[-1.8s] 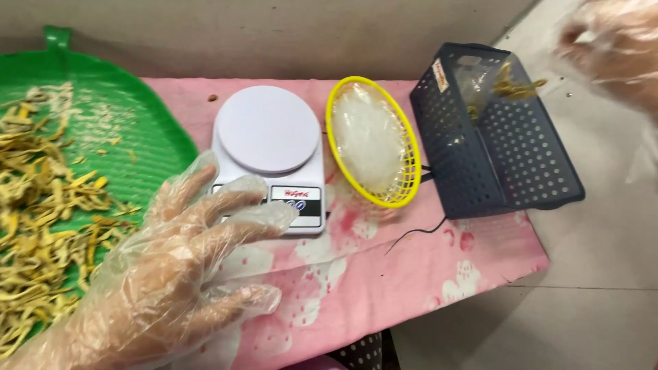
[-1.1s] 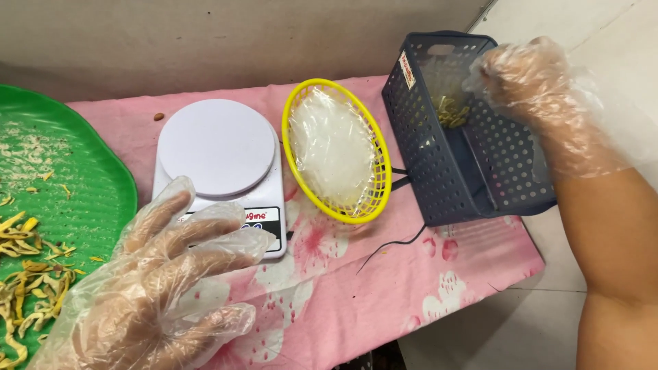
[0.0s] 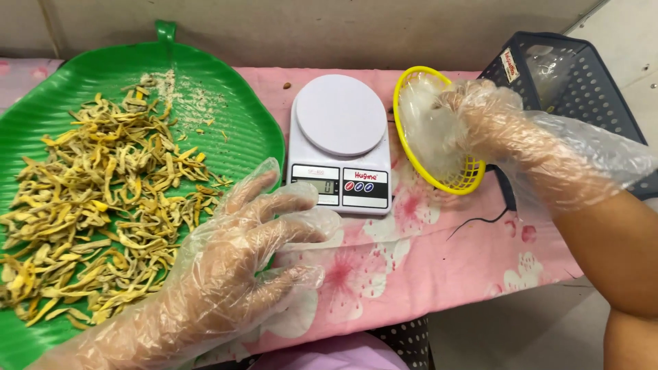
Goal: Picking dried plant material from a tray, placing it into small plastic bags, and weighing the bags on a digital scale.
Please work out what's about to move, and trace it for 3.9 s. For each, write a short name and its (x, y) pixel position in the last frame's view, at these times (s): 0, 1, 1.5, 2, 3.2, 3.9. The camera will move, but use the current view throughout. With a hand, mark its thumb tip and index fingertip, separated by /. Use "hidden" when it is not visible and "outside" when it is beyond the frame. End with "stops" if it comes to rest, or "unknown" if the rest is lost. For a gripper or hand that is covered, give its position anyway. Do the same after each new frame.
small clear plastic bag: (430, 111) (214, 158) (163, 173) (142, 182) (79, 113) (113, 150)
pinch of dried yellow strips: hidden hidden hidden hidden (183, 123) (136, 124)
left hand: (297, 271)/(319, 242) (230, 196)/(199, 143) (186, 189)/(155, 166) (122, 175)/(117, 182) (62, 120)/(73, 114) (92, 149)/(110, 154)
right hand: (445, 143)/(440, 108) (233, 156)/(237, 148) (166, 163)/(182, 179) (141, 155)/(172, 181) (202, 131)/(199, 118) (150, 117)/(163, 113)

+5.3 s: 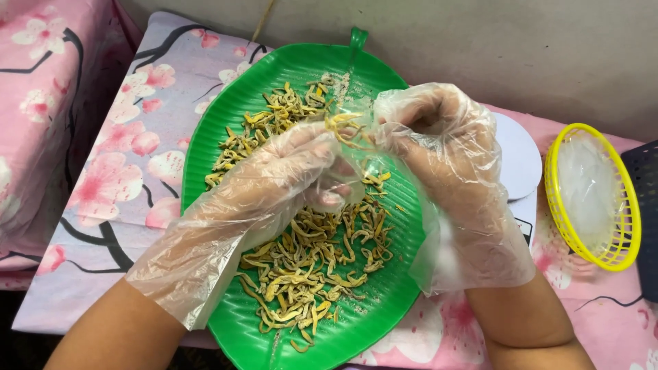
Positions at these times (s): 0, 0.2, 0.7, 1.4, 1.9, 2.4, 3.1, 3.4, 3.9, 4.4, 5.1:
small clear plastic bag: (350, 134) (344, 125) (357, 122) (322, 112) (271, 61) (303, 78) (334, 115) (347, 133) (351, 145) (342, 129) (337, 120)
pinch of dried yellow strips: (347, 127) (340, 119) (356, 127) (314, 130) (272, 83) (309, 108) (319, 137) (327, 151) (332, 157) (323, 146) (319, 141)
pinch of long dried yellow strips: hidden hidden hidden hidden hidden (363, 133) (423, 120) (419, 135) (392, 146) (389, 115) (388, 111)
left hand: (330, 143)/(345, 139) (316, 125)/(344, 121) (307, 120)/(347, 104) (325, 143)/(312, 125) (270, 91)/(261, 74) (290, 104)/(279, 97) (299, 115)/(315, 113) (313, 128)/(324, 129) (316, 129)/(328, 131) (305, 117)/(322, 125) (298, 115)/(318, 115)
right hand: (376, 133)/(395, 125) (388, 135)/(406, 102) (392, 134)/(409, 87) (408, 130)/(402, 91) (311, 121)/(325, 106) (397, 126)/(398, 134) (456, 114)/(459, 127) (446, 124)/(442, 125) (421, 138)/(421, 136) (413, 110)/(409, 102) (417, 107)/(433, 113)

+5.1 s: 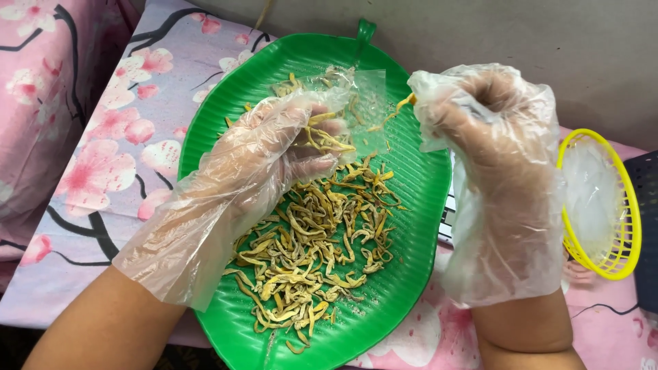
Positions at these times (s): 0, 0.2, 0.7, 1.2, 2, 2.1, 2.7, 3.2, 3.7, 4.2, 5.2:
small clear plastic bag: (344, 115) (346, 115) (346, 116) (318, 87) (334, 108) (340, 107) (338, 106) (338, 117) (355, 132) (342, 131) (350, 113)
pinch of long dried yellow strips: (399, 108) (377, 118) (346, 114) hidden hidden hidden hidden hidden hidden hidden hidden
pinch of short dried yellow strips: hidden hidden hidden hidden (393, 99) (414, 83) (363, 120) hidden hidden hidden hidden
left hand: (304, 108)/(324, 109) (303, 108)/(322, 109) (308, 112)/(330, 109) (308, 108)/(297, 89) (291, 96)/(314, 101) (296, 100)/(321, 104) (298, 110)/(324, 106) (313, 106)/(337, 112) (330, 143)/(363, 144) (348, 172)/(358, 172) (334, 160)/(332, 143)
right hand: (429, 104)/(446, 111) (418, 103)/(425, 109) (396, 110)/(380, 117) (401, 64)/(396, 56) (407, 91)/(415, 82) (434, 78)/(453, 74) (383, 106)/(401, 104) (364, 146)/(338, 126) (378, 168)/(383, 159) (382, 140)/(360, 144) (391, 180)/(400, 179)

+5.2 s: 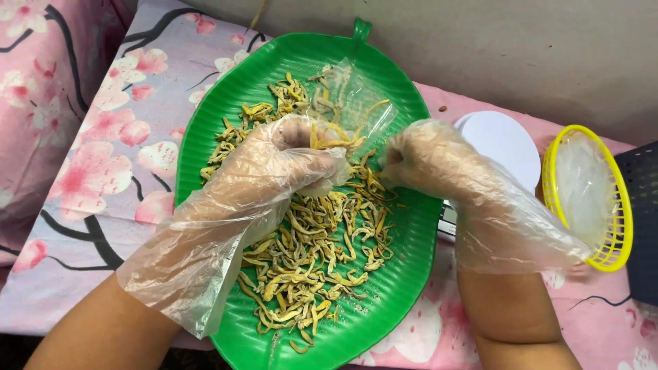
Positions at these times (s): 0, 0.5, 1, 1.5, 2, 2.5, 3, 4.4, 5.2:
small clear plastic bag: (352, 115) (360, 136) (359, 132) (372, 161) (365, 162) (359, 150) (358, 170) (378, 172) (504, 161)
long dried yellow strip: hidden (426, 139) (406, 153) (467, 127) (382, 164) hidden hidden hidden hidden
left hand: (336, 163)/(334, 146) (338, 181)/(343, 169) (339, 178)/(342, 163) (344, 203)/(349, 185) (349, 204)/(358, 187) (355, 206)/(361, 163) (362, 217)/(364, 204) (364, 223)/(386, 189) (353, 222)/(371, 196)
right hand: (391, 181)/(400, 180) (459, 131)/(465, 133) (422, 153)/(431, 154) (508, 121)/(525, 109) (398, 138)/(410, 142) (390, 167)/(373, 139) (382, 175)/(359, 160) (414, 161)/(402, 152) (559, 150)/(567, 104)

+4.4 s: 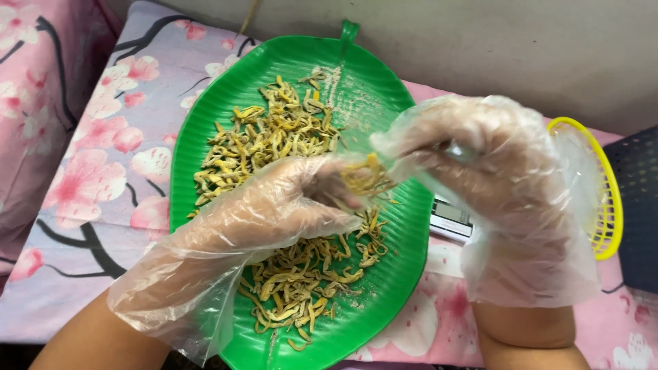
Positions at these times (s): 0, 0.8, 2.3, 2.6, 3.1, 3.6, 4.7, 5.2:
small clear plastic bag: (368, 170) (493, 154) (522, 158) (565, 181) outside outside outside outside
left hand: (354, 219)/(375, 185) (344, 219)/(361, 193) (396, 224)/(404, 200) (529, 230)/(531, 141) outside outside (598, 225)/(606, 227) (534, 223)/(557, 216)
right hand: (399, 155)/(388, 148) (546, 141)/(552, 95) (577, 150)/(560, 148) (630, 179)/(633, 178) outside outside (624, 215)/(633, 191) (604, 201)/(605, 191)

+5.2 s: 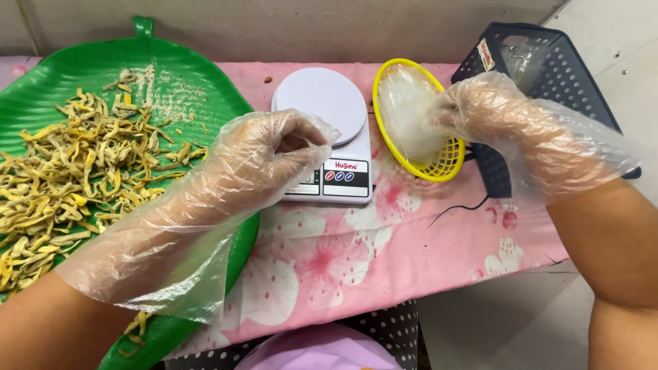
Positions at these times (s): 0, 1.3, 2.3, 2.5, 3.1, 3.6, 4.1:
empty clear plastic bag: hidden hidden (407, 109) (408, 111) (384, 80) (96, 110) (91, 137)
left hand: (309, 152)/(326, 139) (264, 214)/(275, 207) (242, 204)/(253, 203) (247, 213)/(255, 207) (246, 222)/(250, 180) (72, 176)/(17, 94) (90, 171)/(86, 137)
right hand: (441, 123)/(442, 113) (439, 111)/(443, 120) (423, 111)/(416, 110) (420, 124)/(416, 114) (380, 73)/(382, 90) (107, 148)/(143, 160) (106, 133)/(122, 134)

